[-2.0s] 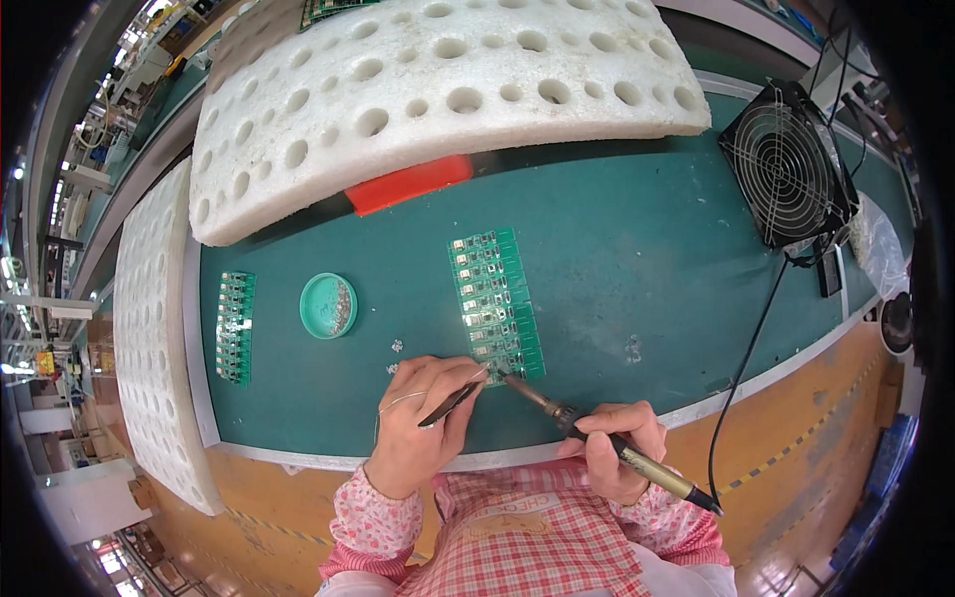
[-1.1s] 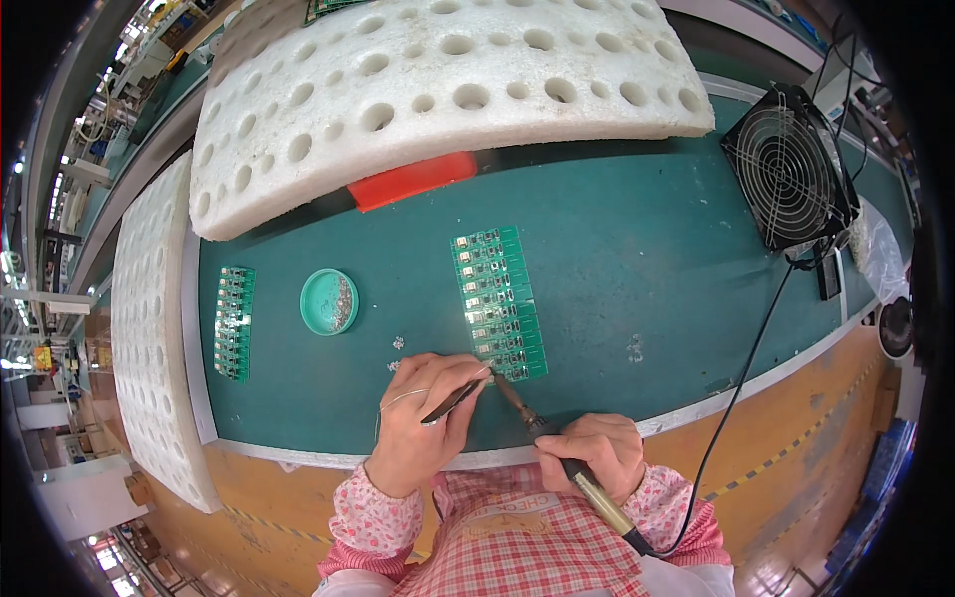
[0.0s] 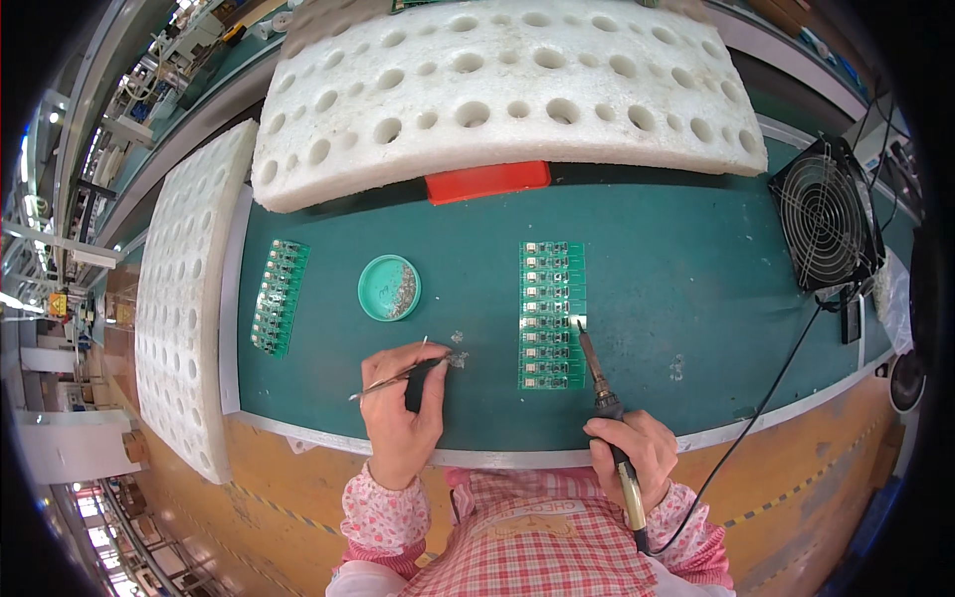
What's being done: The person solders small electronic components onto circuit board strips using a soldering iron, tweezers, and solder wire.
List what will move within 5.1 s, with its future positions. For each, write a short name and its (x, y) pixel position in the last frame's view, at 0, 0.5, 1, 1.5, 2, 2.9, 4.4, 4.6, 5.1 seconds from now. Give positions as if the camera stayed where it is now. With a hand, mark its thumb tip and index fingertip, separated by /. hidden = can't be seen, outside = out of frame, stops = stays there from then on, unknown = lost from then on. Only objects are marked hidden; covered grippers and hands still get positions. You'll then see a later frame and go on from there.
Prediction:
soldering iron: (615, 433) (615, 433) (616, 433) (617, 434) (584, 404) (621, 420) (644, 450) (645, 464) (643, 463)
black tweezers: (403, 376) (408, 372) (410, 373) (412, 374) (424, 387) (488, 413) stops
thin solder wire: (395, 375) (395, 373) (397, 375) (398, 375) (412, 384) (461, 403) stops
left hand: (435, 368)/(438, 354) (439, 361)/(440, 347) (440, 362)/(442, 351) (443, 362)/(442, 351) (461, 372)/(467, 361) (516, 396)/(527, 384) stops
right hand: (586, 441)/(596, 422) (586, 441)/(596, 422) (586, 441)/(597, 422) (586, 442)/(597, 423) (575, 430)/(565, 394) (595, 420)/(604, 403) (611, 450)/(628, 435) (620, 472)/(633, 451) (625, 485)/(632, 452)

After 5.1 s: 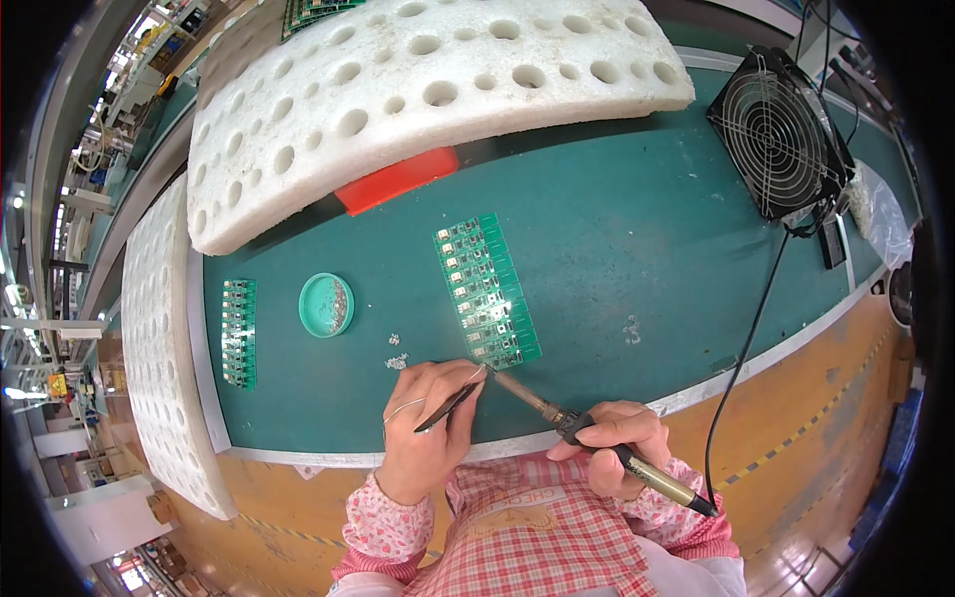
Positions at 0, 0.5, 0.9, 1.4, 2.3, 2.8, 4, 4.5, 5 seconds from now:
soldering iron: (603, 440) (586, 451) (571, 456) (577, 460) (532, 355) (546, 325) (642, 457) (626, 457) (616, 467)
black tweezers: (448, 406) (447, 406) (447, 407) (448, 408) (327, 420) (353, 400) stops
thin solder wire: (415, 400) (416, 399) (416, 399) (415, 401) (290, 442) (352, 428) (474, 419) (482, 418) (482, 416)
green circuit board strip: (486, 293) (486, 293) (486, 293) (486, 293) (486, 293) (491, 289) (514, 300) stops
left hand: (468, 389)/(473, 373) (469, 387)/(474, 372) (469, 386)/(476, 370) (471, 387)/(477, 372) (321, 427)/(318, 408) (397, 406)/(390, 409) (536, 402)/(520, 420) (542, 402)/(530, 407) (543, 403)/(530, 407)
right hand: (585, 466)/(589, 429) (566, 450)/(572, 433) (541, 447)/(544, 433) (546, 454)/(554, 441) (523, 388)/(499, 342) (536, 353)/(521, 308) (621, 447)/(626, 445) (606, 445)/(609, 443) (601, 453)/(601, 450)

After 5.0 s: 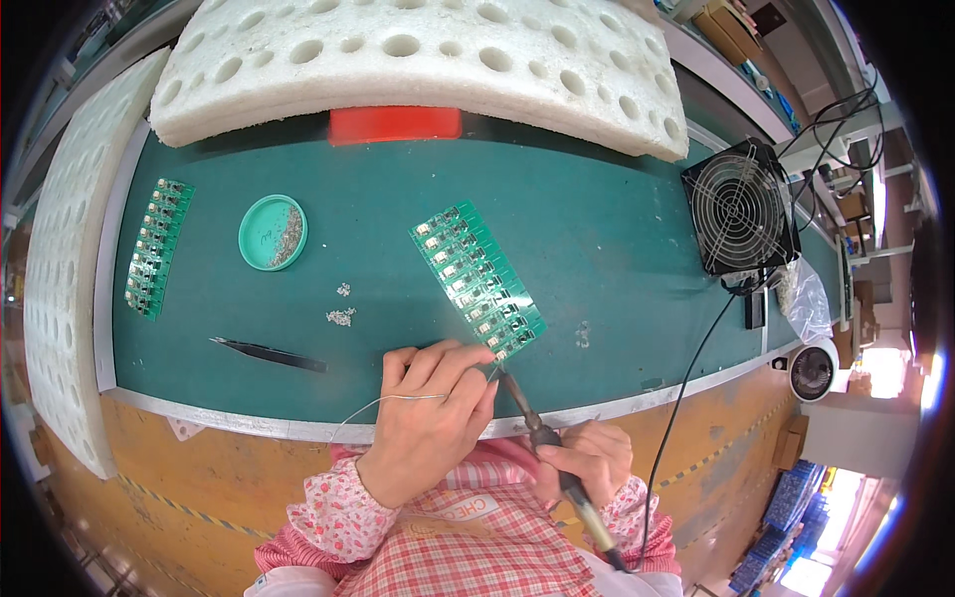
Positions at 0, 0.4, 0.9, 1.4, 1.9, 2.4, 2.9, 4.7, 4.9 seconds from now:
soldering iron: (558, 463) (590, 452) (590, 443) (579, 442) (602, 439) (624, 402) (628, 395) (605, 418) (608, 401)
thin solder wire: (418, 396) (421, 396) (422, 382) (422, 382) (419, 383) (421, 380) (420, 379) (410, 373) (411, 370)
left hand: (482, 392)/(474, 393) (487, 392)/(477, 396) (487, 376)/(476, 384) (489, 376)/(479, 379) (486, 377)/(473, 387) (486, 374)/(476, 384) (488, 376)/(476, 384) (479, 370)/(467, 375) (480, 367)/(470, 369)
right hand: (539, 449)/(548, 443) (565, 442)/(581, 434) (561, 425)/(574, 417) (546, 423)/(558, 414) (567, 423)/(581, 415) (596, 385)/(603, 382) (603, 379)/(608, 377) (569, 403)/(584, 391) (578, 385)/(587, 383)

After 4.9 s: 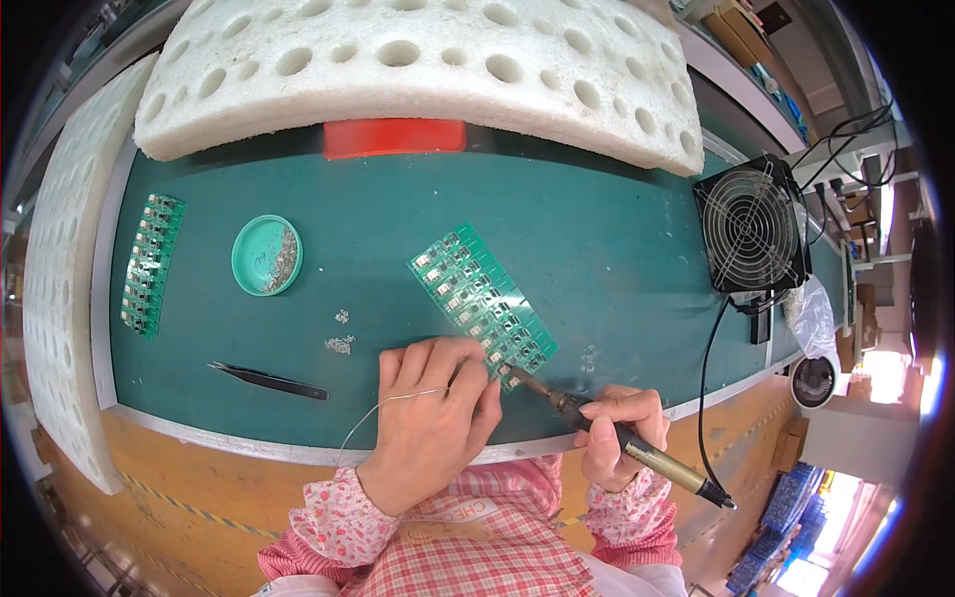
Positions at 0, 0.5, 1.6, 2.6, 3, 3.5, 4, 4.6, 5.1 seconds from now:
soldering iron: (612, 430) (610, 424) (569, 445) (621, 385) (612, 388) (742, 429) (788, 323) (603, 429) (645, 441)
thin solder wire: (413, 394) (414, 393) (409, 389) (406, 389) (402, 390) (399, 396) (424, 415) (463, 474) (405, 416)
green circuit board strip: (482, 304) (482, 304) (482, 304) (483, 306) (479, 307) (479, 313) (513, 342) stops
left hand: (484, 390)/(473, 393) (482, 388)/(472, 392) (471, 381)/(468, 375) (472, 381)/(468, 380) (469, 380)/(467, 378) (489, 400)/(469, 395) (492, 416)/(481, 414) (517, 461)/(528, 458) (476, 410)/(464, 429)
right hand: (583, 414)/(592, 410) (581, 413)/(591, 407) (536, 427)/(547, 417) (604, 361)/(600, 369) (594, 368)/(590, 371) (761, 410)/(744, 408) (787, 305)/(788, 302) (580, 448)/(575, 430) (611, 429)/(612, 425)

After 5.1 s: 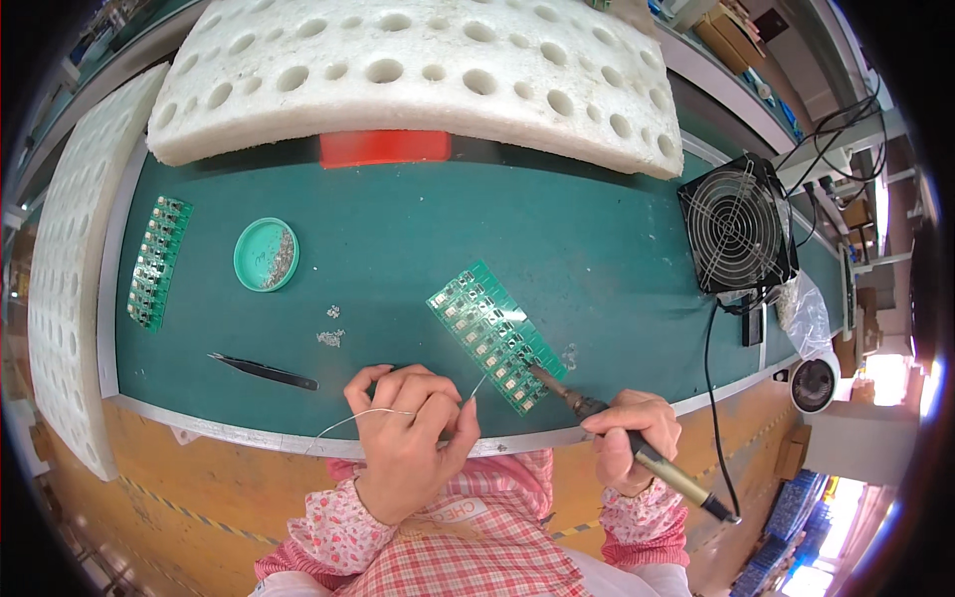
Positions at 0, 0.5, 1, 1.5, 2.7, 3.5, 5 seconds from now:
soldering iron: (624, 436) (583, 448) (551, 469) (590, 457) (546, 469) (568, 439) (561, 427)
thin solder wire: (391, 410) (404, 405) (404, 406) (398, 406) (399, 395) (391, 384) (385, 374)
left hand: (460, 406)/(447, 424) (472, 401)/(459, 416) (472, 399)/(461, 407) (465, 402)/(455, 414) (468, 393)/(453, 409) (460, 381)/(448, 393) (454, 373)/(440, 381)
right hand: (590, 424)/(590, 420) (553, 435)/(554, 428) (532, 446)/(525, 440) (557, 448)/(559, 439) (521, 444)/(515, 439) (534, 426)/(535, 416) (527, 413)/(529, 401)

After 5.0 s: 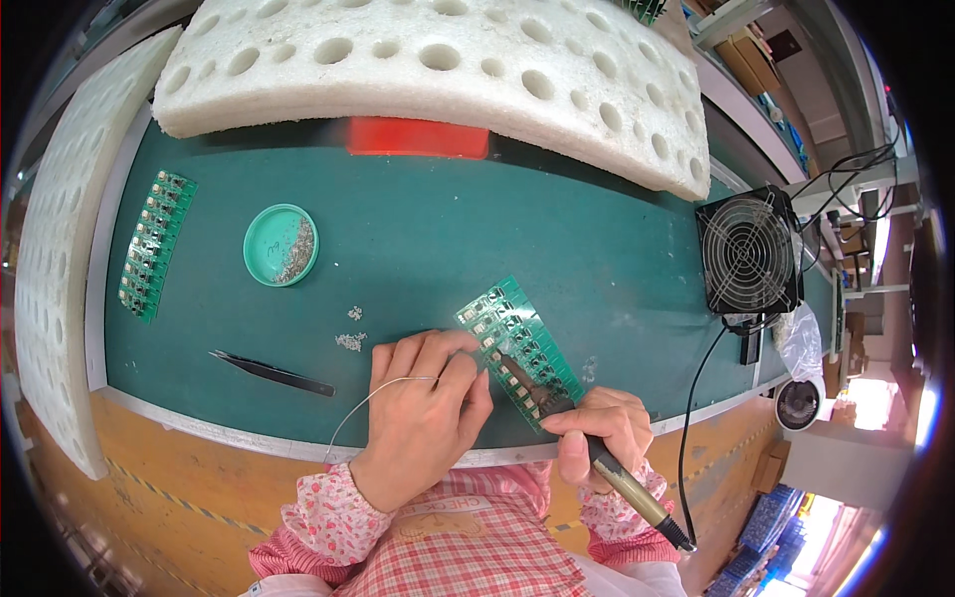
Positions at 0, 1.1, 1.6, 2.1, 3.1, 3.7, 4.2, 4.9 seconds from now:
soldering iron: (586, 442) (609, 419) (609, 408) (609, 406) (582, 419) (547, 444) (616, 421) (582, 414)
left hand: (474, 380)/(461, 390) (474, 377)/(464, 385) (476, 375)/(466, 381) (475, 375)/(466, 380) (466, 366)/(459, 366) (462, 367)/(457, 366) (465, 370)/(459, 370) (464, 360)/(459, 358)
right hand: (553, 427)/(557, 415) (581, 407)/(576, 404) (583, 391)/(577, 390) (583, 389)/(576, 389) (546, 406)/(549, 396) (519, 419)/(515, 412) (585, 403)/(583, 397) (547, 396)/(548, 392)

